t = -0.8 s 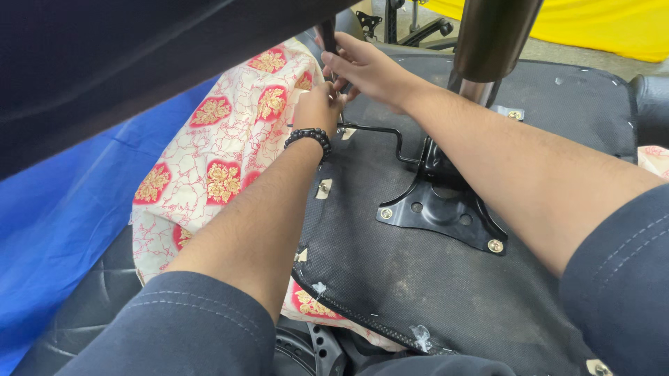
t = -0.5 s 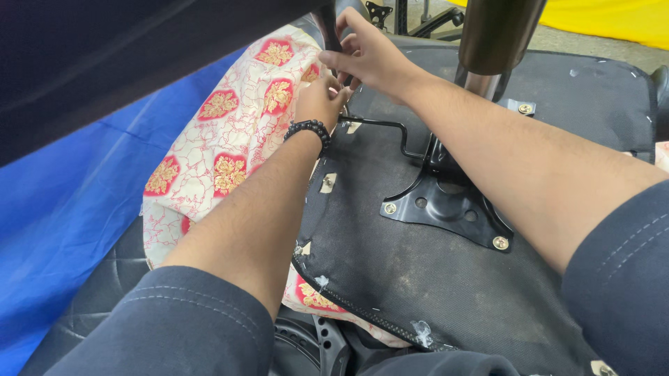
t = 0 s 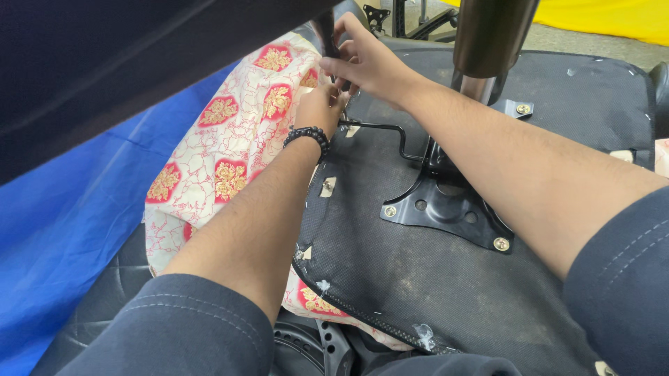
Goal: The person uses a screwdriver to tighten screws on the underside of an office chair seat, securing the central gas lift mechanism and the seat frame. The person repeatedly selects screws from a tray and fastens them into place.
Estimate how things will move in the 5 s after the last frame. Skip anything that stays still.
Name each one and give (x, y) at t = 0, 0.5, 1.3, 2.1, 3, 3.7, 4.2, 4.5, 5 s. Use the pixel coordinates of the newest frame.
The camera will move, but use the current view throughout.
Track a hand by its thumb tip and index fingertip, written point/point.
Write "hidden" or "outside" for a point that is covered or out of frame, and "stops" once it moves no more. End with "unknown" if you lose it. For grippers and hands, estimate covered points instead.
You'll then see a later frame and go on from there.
large black-handled screwdriver: (331, 57) (335, 59) (342, 59) (336, 60) (335, 68) stops
right hand: (324, 64)/(328, 38) (323, 61)/(328, 42) (325, 59)/(334, 35) (317, 59)/(332, 35) (327, 78)/(328, 65) (335, 83)/(340, 78) (334, 85)/(343, 79) (333, 84)/(345, 71) (332, 85)/(343, 65)

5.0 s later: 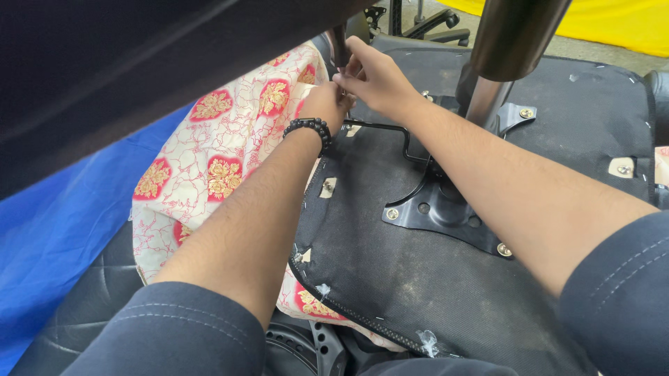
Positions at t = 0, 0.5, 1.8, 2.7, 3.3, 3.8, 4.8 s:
large black-handled screwdriver: (342, 67) (337, 62) (348, 59) (385, 200) outside outside outside
black office chair seat with gas lift: (467, 193) (467, 193) (467, 193) (467, 193) (467, 193) (467, 193) (452, 192)
left hand: (351, 100)/(344, 97) (353, 88)/(353, 91) (360, 96)/(348, 102) (349, 187)/(345, 158) (491, 314)/(504, 325) (531, 335)/(549, 352) (424, 307)/(413, 255)
right hand: (336, 80)/(348, 60) (330, 75)/(335, 48) (335, 68)/(340, 29) (378, 186)/(372, 167) (598, 369)/(591, 312) outside (482, 321)/(533, 269)

